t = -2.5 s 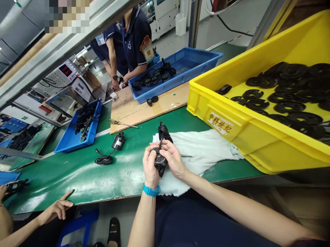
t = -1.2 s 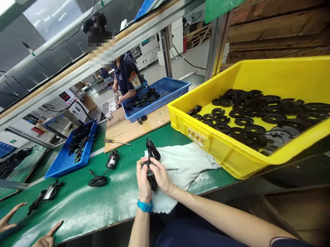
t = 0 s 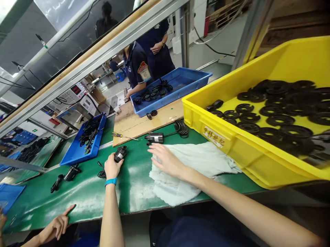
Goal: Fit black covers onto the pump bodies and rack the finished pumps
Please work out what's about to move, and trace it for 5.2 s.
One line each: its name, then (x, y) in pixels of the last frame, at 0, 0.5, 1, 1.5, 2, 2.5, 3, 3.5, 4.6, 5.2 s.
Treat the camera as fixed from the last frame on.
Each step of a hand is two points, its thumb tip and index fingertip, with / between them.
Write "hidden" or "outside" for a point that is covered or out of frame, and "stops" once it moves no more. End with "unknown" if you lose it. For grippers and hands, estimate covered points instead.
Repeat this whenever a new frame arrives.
black pump with coiled cable: (120, 154) (150, 166) (176, 162) (174, 168) (183, 167) (183, 165) (180, 165) (169, 158) stops
left hand: (121, 159)/(116, 153) (139, 167)/(152, 156) (150, 164)/(162, 175) (149, 157)/(153, 162) (186, 151)/(182, 145) (200, 165)/(176, 144) (202, 176)/(183, 153) (187, 169)/(175, 155) (186, 167)/(178, 157) (183, 168)/(176, 159)
right hand: (153, 158)/(147, 152) (146, 173)/(138, 150) (167, 167)/(169, 154) (166, 173)/(168, 159) (173, 171)/(171, 154) (190, 144)/(187, 141) (180, 148)/(187, 142) (174, 146)/(177, 134) (181, 149)/(173, 148) (180, 147)/(177, 154)

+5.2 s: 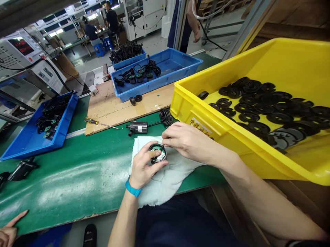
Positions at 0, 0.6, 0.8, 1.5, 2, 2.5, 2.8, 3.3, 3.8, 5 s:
round black slotted cover: (133, 101) (133, 101) (133, 101) (133, 101) (133, 101) (117, 159) (119, 162) (146, 155) (155, 153) (159, 154)
left hand: (167, 164)/(161, 153) (167, 165)/(162, 155) (168, 164)/(162, 155) (133, 111)/(129, 105) (138, 102)/(133, 98) (125, 162)/(119, 151) (124, 165)/(119, 152) (155, 161)/(143, 146) (168, 158)/(155, 144) (156, 151)/(160, 142)
right hand: (168, 140)/(162, 148) (166, 143)/(165, 149) (167, 142)/(166, 150) stops

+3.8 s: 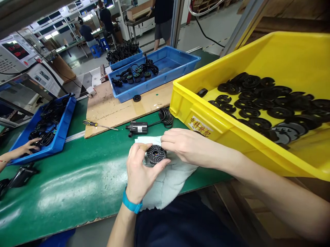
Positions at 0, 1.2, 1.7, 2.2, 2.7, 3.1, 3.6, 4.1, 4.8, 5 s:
black pump with coiled cable: (157, 156) (161, 157) (160, 157) (159, 158) (163, 156) (164, 158) (161, 159) (160, 158) (163, 156) (164, 155)
round black slotted cover: (156, 154) (161, 155) (160, 155) (158, 156) (162, 154) (163, 157) (159, 157) (158, 156) (162, 153) (163, 152)
left hand: (169, 159)/(155, 146) (157, 152)/(161, 142) (163, 157)/(157, 141) (165, 155)/(160, 142) (164, 154)/(163, 143) (158, 155)/(162, 143) (157, 153)/(152, 145) (155, 152)/(151, 145) (157, 144)/(153, 147) (157, 144)/(155, 146)
right hand: (167, 146)/(168, 152) (169, 146)/(169, 151) (168, 144)/(165, 149) (174, 153)/(166, 151) (173, 143)/(160, 134) (163, 146)/(154, 135) (163, 148)/(155, 139) (159, 146)/(154, 138) stops

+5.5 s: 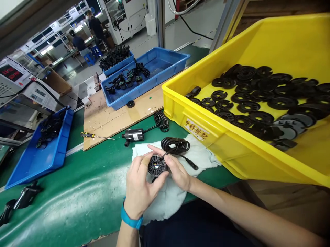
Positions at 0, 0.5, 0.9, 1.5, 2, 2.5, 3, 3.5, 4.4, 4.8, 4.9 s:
black pump with coiled cable: (157, 167) (163, 170) (163, 174) (162, 178) (156, 168) (157, 168) (161, 175) (162, 175) (159, 170) stops
round black slotted cover: (157, 165) (161, 169) (163, 168) (156, 166) (149, 158) (149, 154) (157, 165) (160, 166) (104, 173) (116, 188) (117, 190)
left hand: (165, 172)/(156, 155) (169, 168)/(158, 164) (165, 161)/(161, 160) (165, 175)/(156, 158) (158, 166)/(150, 156) (148, 149)/(151, 155) (163, 169)/(152, 158) (167, 172)/(157, 162) (88, 184)/(111, 167) (105, 196)/(117, 181) (108, 197)/(119, 181)
right hand: (163, 156)/(147, 146) (167, 155)/(144, 148) (165, 156)/(147, 159) (165, 154)/(143, 148) (166, 155)/(144, 149) (165, 153)/(144, 147) (168, 155)/(143, 147) (166, 153)/(144, 146) (168, 154)/(145, 148) stops

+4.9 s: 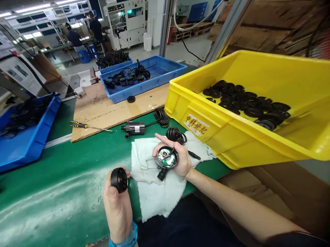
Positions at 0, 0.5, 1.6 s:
round black slotted cover: (119, 180) (113, 163) (143, 146)
left hand: (111, 185)/(120, 171) (113, 163)/(115, 159) (178, 165)/(167, 144)

